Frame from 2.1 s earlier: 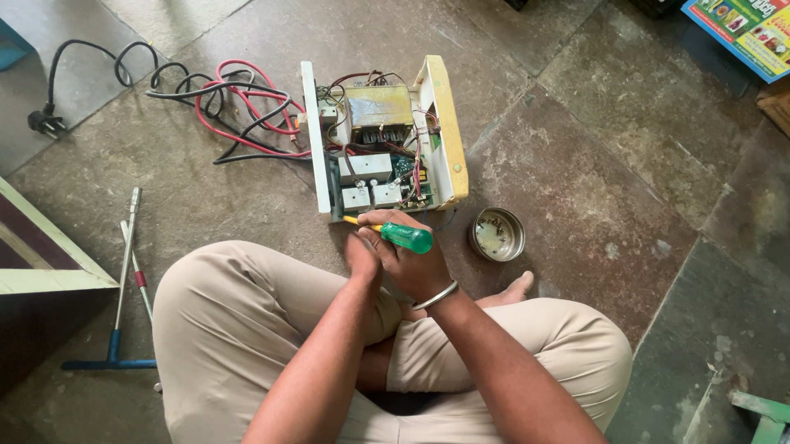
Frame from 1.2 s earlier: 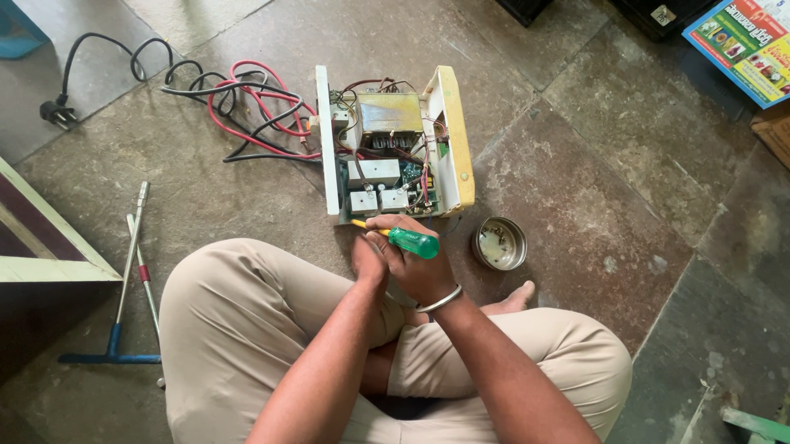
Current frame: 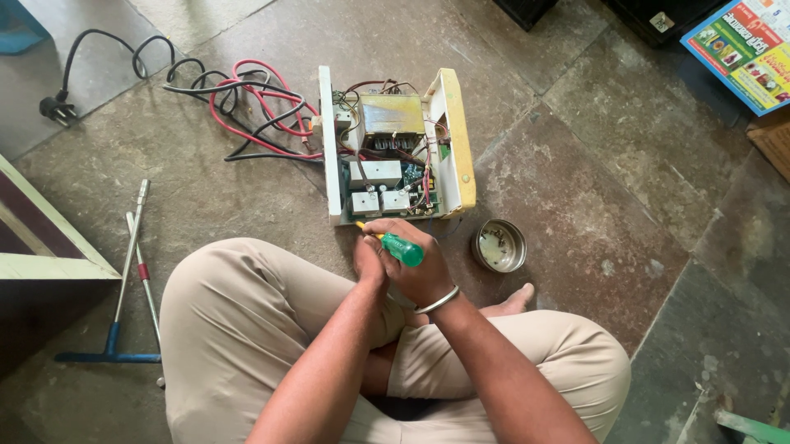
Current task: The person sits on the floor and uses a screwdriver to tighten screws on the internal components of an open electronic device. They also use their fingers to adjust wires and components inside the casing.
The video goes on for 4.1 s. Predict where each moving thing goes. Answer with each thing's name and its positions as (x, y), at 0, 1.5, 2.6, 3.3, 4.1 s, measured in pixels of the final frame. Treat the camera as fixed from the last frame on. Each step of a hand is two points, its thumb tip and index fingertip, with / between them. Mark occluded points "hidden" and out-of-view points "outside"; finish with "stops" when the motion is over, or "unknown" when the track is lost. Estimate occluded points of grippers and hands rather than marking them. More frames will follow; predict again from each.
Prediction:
green-handled screwdriver with yellow shaft: (385, 241) (402, 226) (399, 227) (392, 235) (389, 236)
left hand: (362, 234)/(378, 233) (402, 248)/(416, 244) (416, 249)/(432, 250) (423, 252)/(437, 251) (413, 251)/(432, 248)
right hand: (369, 240)/(370, 226) (369, 219)/(370, 208) (368, 222)/(367, 211) (362, 230)/(361, 216) (360, 229)/(359, 216)

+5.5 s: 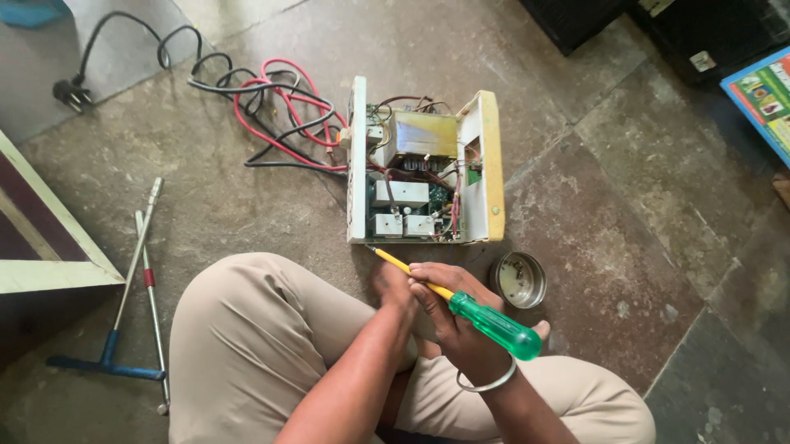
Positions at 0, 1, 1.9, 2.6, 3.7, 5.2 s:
green-handled screwdriver with yellow shaft: (454, 300) (558, 348) (511, 277) (538, 268) (526, 285) (500, 295)
open white and yellow electronic device: (423, 169) (423, 169) (423, 169) (449, 174) (452, 169) (452, 168)
left hand: (397, 260)/(405, 263) (400, 257)/(401, 245) (388, 247)/(395, 247) (396, 236)/(405, 234) stops
right hand: (415, 287)/(417, 271) (525, 356)/(522, 340) (481, 279)/(486, 266) (498, 262)/(497, 252) (487, 275)/(487, 261) (464, 285)/(466, 272)

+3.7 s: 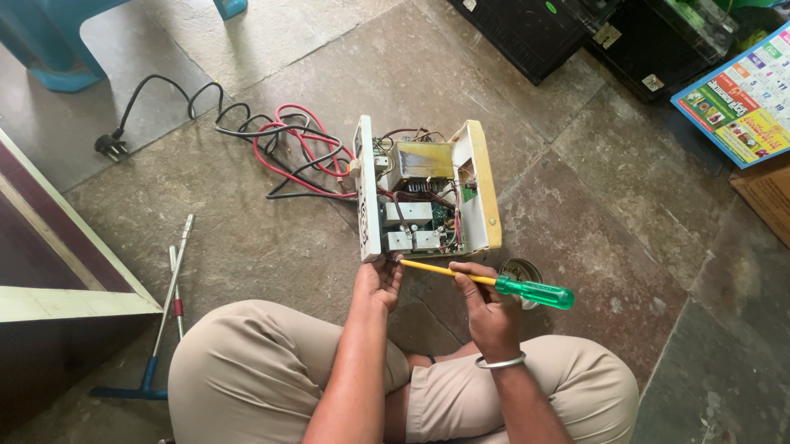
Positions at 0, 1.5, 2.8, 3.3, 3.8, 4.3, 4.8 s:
green-handled screwdriver with yellow shaft: (494, 282) (471, 293) (465, 293) (461, 278) (450, 276) (424, 259) (421, 239)
right hand: (459, 277)/(458, 265) (440, 287)/(440, 275) (434, 286)/(435, 273) (430, 276)/(432, 263) (417, 271)/(421, 259) (394, 258)/(403, 250) (398, 250)/(397, 240)

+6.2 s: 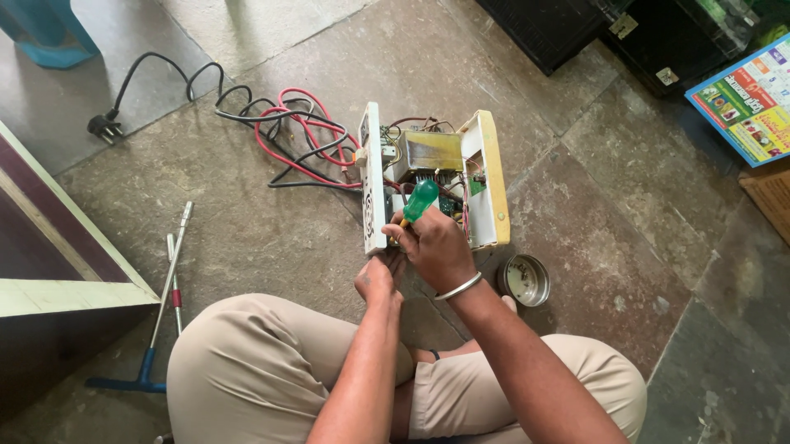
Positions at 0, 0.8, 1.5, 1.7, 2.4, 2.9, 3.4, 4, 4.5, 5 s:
left hand: (381, 247)/(389, 247) (375, 250)/(385, 246) (388, 240)/(388, 223) (395, 242)/(393, 222) (391, 239)/(383, 229) (389, 240)/(384, 229) (392, 240)/(387, 224) (394, 239)/(396, 226) (395, 234)/(394, 223) (391, 240)/(392, 230)
right hand: (385, 229)/(398, 221) (392, 228)/(401, 224) (391, 234)/(398, 228) (389, 235)/(401, 230) (389, 233)/(407, 232) (392, 229)/(407, 225) (391, 231)/(401, 222) (399, 224)/(403, 217) (406, 221)/(403, 209) (399, 227)/(403, 216)

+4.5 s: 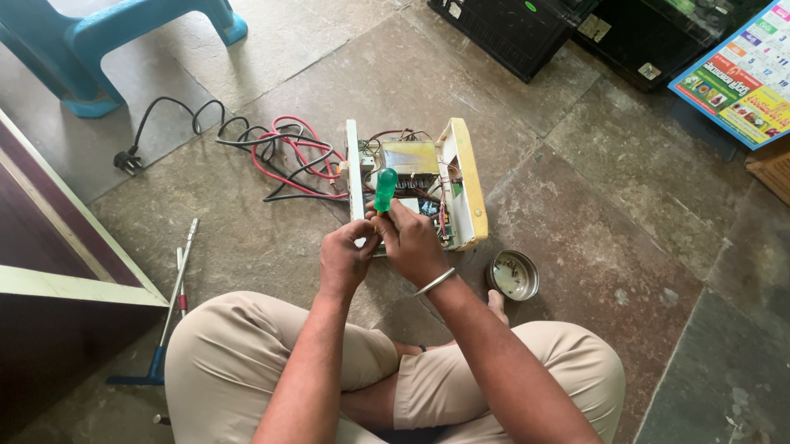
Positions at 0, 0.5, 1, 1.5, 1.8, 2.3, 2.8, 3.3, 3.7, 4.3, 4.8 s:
green-handled screwdriver with yellow shaft: (383, 203) (377, 212) (380, 212) (378, 213) (380, 218) (387, 215) stops
left hand: (377, 233)/(376, 223) (376, 239)/(376, 231) (376, 236)/(377, 227) (376, 241)/(380, 231) (375, 244)/(380, 238) (383, 238)/(385, 229) (388, 237)/(392, 228) (385, 240)/(390, 234) stops
right hand: (376, 216)/(372, 206) (370, 223)/(373, 213) (374, 220)/(390, 214) (374, 226)/(370, 218) (371, 229)/(365, 218) (378, 222)/(395, 215) (384, 226)/(382, 219) (382, 224)/(388, 216) (380, 234)/(374, 217) (378, 228)/(381, 219) (384, 228)/(385, 218)

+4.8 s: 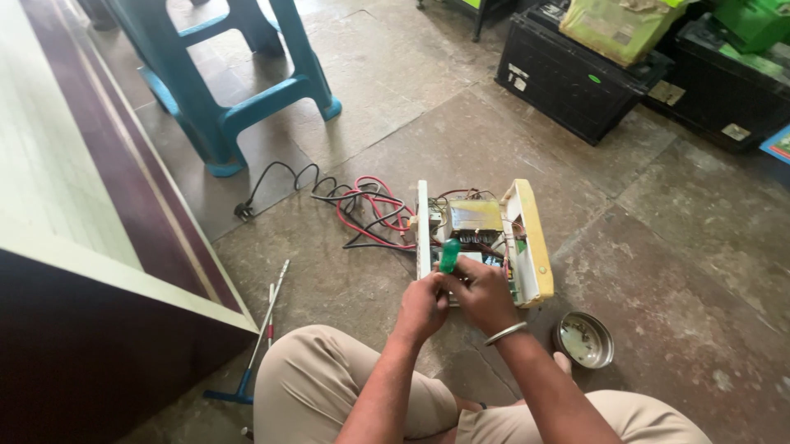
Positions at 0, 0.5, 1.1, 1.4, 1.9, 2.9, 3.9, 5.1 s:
green-handled screwdriver with yellow shaft: (446, 266) (449, 263) (452, 258) (448, 258) (452, 257) (436, 257) hidden (387, 393)
left hand: (442, 290)/(447, 285) (443, 284)/(449, 279) (446, 282)/(449, 277) (445, 281)/(449, 275) (443, 286)/(445, 282) (447, 257)/(446, 237) (434, 245)/(450, 246) (416, 257)/(415, 247)
right hand: (441, 277)/(442, 268) (435, 275)/(440, 260) (442, 271)/(443, 251) (438, 274)/(433, 255) (434, 266)/(455, 256) (438, 280)/(436, 263) (432, 278)/(436, 279) (384, 413)/(359, 369)

